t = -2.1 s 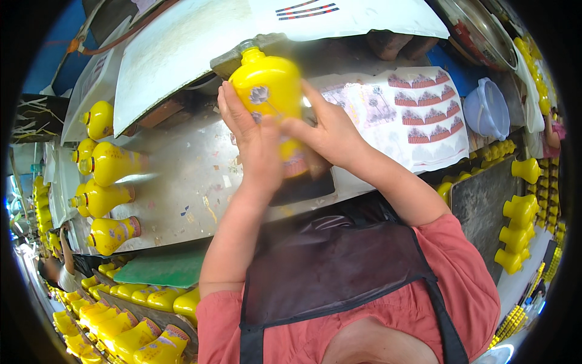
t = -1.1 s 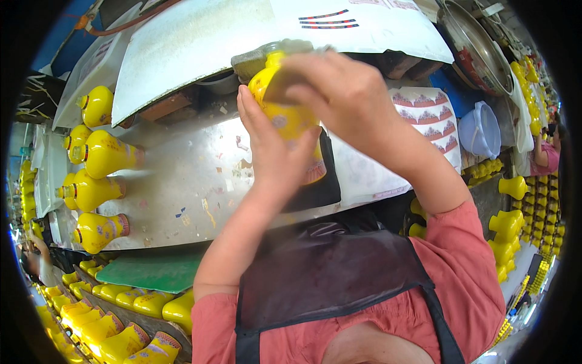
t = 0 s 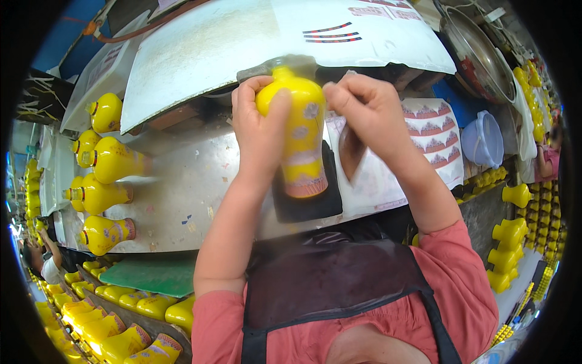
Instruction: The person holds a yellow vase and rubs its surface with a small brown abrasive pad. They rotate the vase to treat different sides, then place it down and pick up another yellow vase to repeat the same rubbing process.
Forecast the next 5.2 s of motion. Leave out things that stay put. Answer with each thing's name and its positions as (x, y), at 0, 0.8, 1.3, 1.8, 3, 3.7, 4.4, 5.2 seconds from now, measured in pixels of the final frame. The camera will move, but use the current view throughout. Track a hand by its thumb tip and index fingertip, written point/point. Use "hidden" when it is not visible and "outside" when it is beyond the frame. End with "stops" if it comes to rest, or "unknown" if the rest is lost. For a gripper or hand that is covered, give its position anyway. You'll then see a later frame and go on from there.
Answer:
brown scraper pad with grey grip: (352, 150) (343, 158) (344, 157) (345, 154) (296, 69) (287, 63) (307, 151) (330, 109)
left hand: (281, 94)/(270, 85) (270, 107)/(267, 87) (285, 151)/(254, 99) (288, 160)/(255, 105) (292, 137)/(257, 98) (273, 83)/(278, 80) (273, 100)/(264, 84) (245, 105)/(261, 90)
right hand: (325, 94)/(325, 100) (299, 118)/(285, 85) (301, 119)/(285, 84) (309, 100)/(297, 77) (298, 82)/(285, 64) (291, 62)/(284, 50) (320, 157)/(311, 150) (332, 131)/(335, 119)

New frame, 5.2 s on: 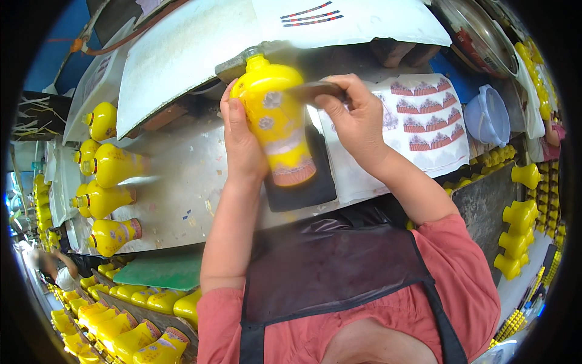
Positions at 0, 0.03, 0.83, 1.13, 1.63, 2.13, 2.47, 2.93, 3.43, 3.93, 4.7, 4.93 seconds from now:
brown scraper pad with grey grip: (314, 92) (316, 92) (301, 118) (285, 151) (291, 135) (285, 58) (266, 41) (264, 52) (301, 96) (303, 148) (301, 76) (302, 59)
left hand: (227, 98)/(244, 81) (226, 98)/(245, 81) (195, 107)/(240, 75) (194, 109)/(242, 75) (213, 104)/(241, 75) (285, 116)/(236, 84) (287, 116)/(228, 83) (258, 81)/(252, 73) (241, 81)/(244, 73) (224, 88)/(243, 74) (218, 96)/(243, 81) (266, 110)/(233, 90)
right hand: (318, 114)/(319, 102) (318, 115)/(318, 103) (309, 151)/(298, 142) (305, 182)/(278, 172) (307, 136)/(286, 124) (296, 63)/(286, 43) (265, 38)/(256, 27) (268, 45)/(263, 34) (309, 127)/(296, 124) (322, 146)/(317, 141) (312, 75)/(315, 57) (310, 62)/(316, 44)

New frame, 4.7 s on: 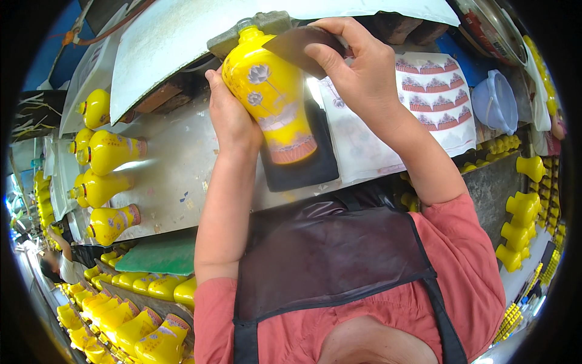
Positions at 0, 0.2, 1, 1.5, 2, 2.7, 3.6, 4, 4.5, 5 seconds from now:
brown scraper pad with grey grip: (300, 47) (301, 30) (279, 32) (269, 36) (321, 56) (299, 104) (344, 161) (336, 162) (335, 151) (338, 152)
left hand: (212, 72)/(239, 56) (262, 84)/(228, 66) (306, 118)/(230, 75) (306, 118)/(229, 78) (231, 77)/(251, 56) (196, 80)/(253, 64) unknown
right hand: (312, 46)/(314, 27) (310, 32)/(316, 15) (287, 35)/(281, 10) (265, 18)/(257, 8) (323, 68)/(327, 53) (310, 126)/(306, 120) (330, 119)/(316, 106) (322, 119)/(305, 88) (322, 106)/(309, 66) (326, 109)/(312, 69)

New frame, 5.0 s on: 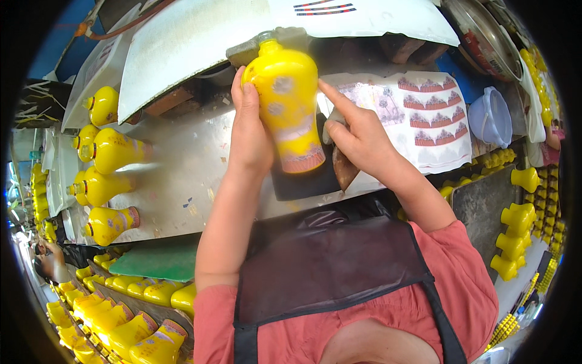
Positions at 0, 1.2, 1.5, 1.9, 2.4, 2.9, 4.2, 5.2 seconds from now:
brown scraper pad with grey grip: (344, 164) (351, 144) (351, 138) (352, 135) (352, 144) (346, 148) (314, 174) (403, 128)
floral decal film: hidden hidden hidden hidden hidden hidden (270, 136) (352, 116)
left hand: (243, 83)/(251, 65) (274, 102)/(232, 74) (273, 102)/(233, 75) (271, 104)/(235, 77) (270, 105)/(234, 76) (271, 104)/(235, 75) (283, 130)/(265, 121) (310, 156)/(307, 133)
right hand: (334, 123)/(322, 84) (317, 111)/(316, 71) (312, 106)/(312, 66) (311, 103)/(310, 66) (315, 114)/(312, 66) (312, 117)/(313, 66) (278, 125)/(278, 127) (354, 85)/(349, 86)

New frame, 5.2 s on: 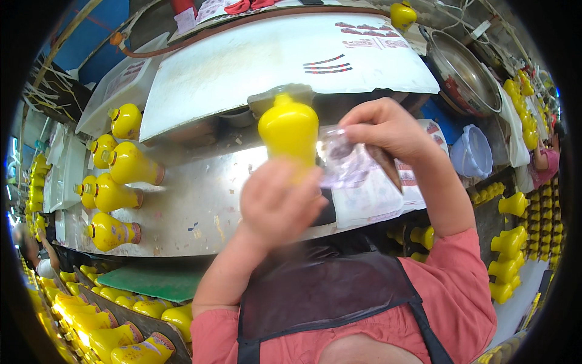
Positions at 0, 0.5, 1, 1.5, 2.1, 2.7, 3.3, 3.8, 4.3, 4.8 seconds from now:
brown scraper pad with grey grip: (385, 166) (473, 104) (462, 99) (446, 94) (335, 157) (323, 131) (336, 189) (339, 191) (333, 194) (333, 196)
floral decal film: (344, 157) (459, 80) (441, 75) (416, 69) (300, 140) (298, 143) (298, 145) (297, 143) stops
left hand: (310, 188)/(309, 168) (284, 150)/(246, 118) (291, 163)/(253, 127) (283, 148)/(266, 120) (303, 152)/(259, 122) (300, 161)/(257, 125) (298, 151)/(281, 114) (294, 157)/(281, 114) (297, 155)/(287, 116) (297, 156)/(288, 117)
right hand: (347, 133)/(343, 133) (468, 71)/(466, 69) (468, 84)/(469, 87) (435, 54)/(431, 45) (304, 121)/(308, 111) (282, 102)/(303, 100) (306, 156)/(316, 115) stops

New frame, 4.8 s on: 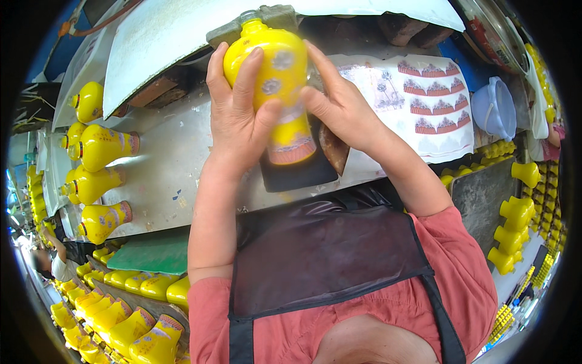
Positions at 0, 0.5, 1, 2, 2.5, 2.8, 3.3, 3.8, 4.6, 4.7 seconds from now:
brown scraper pad with grey grip: (334, 149) (341, 146) (339, 146) (340, 150) (337, 148) (337, 148) (349, 135) (330, 109) (330, 102) (335, 103)
floral decal film: (276, 82) (263, 85) (266, 85) (270, 86) (272, 86) (272, 86) (283, 83) (281, 88) stops
left hand: (281, 101)/(262, 51) (267, 102)/(217, 49) (256, 106)/(210, 63) (267, 103)/(220, 59) (276, 106)/(220, 56) (275, 104)/(221, 56) (264, 104)/(222, 60) (295, 110)/(224, 61) (294, 107)/(222, 62) (293, 105)/(221, 60)
right hand: (295, 100)/(308, 45) (313, 93)/(304, 41) (303, 96)/(309, 46) (299, 108)/(313, 47) (297, 110)/(312, 44) (297, 110)/(312, 42) (302, 92)/(310, 38) (279, 64)/(292, 31) (284, 61)/(262, 41) (288, 58)/(268, 32)

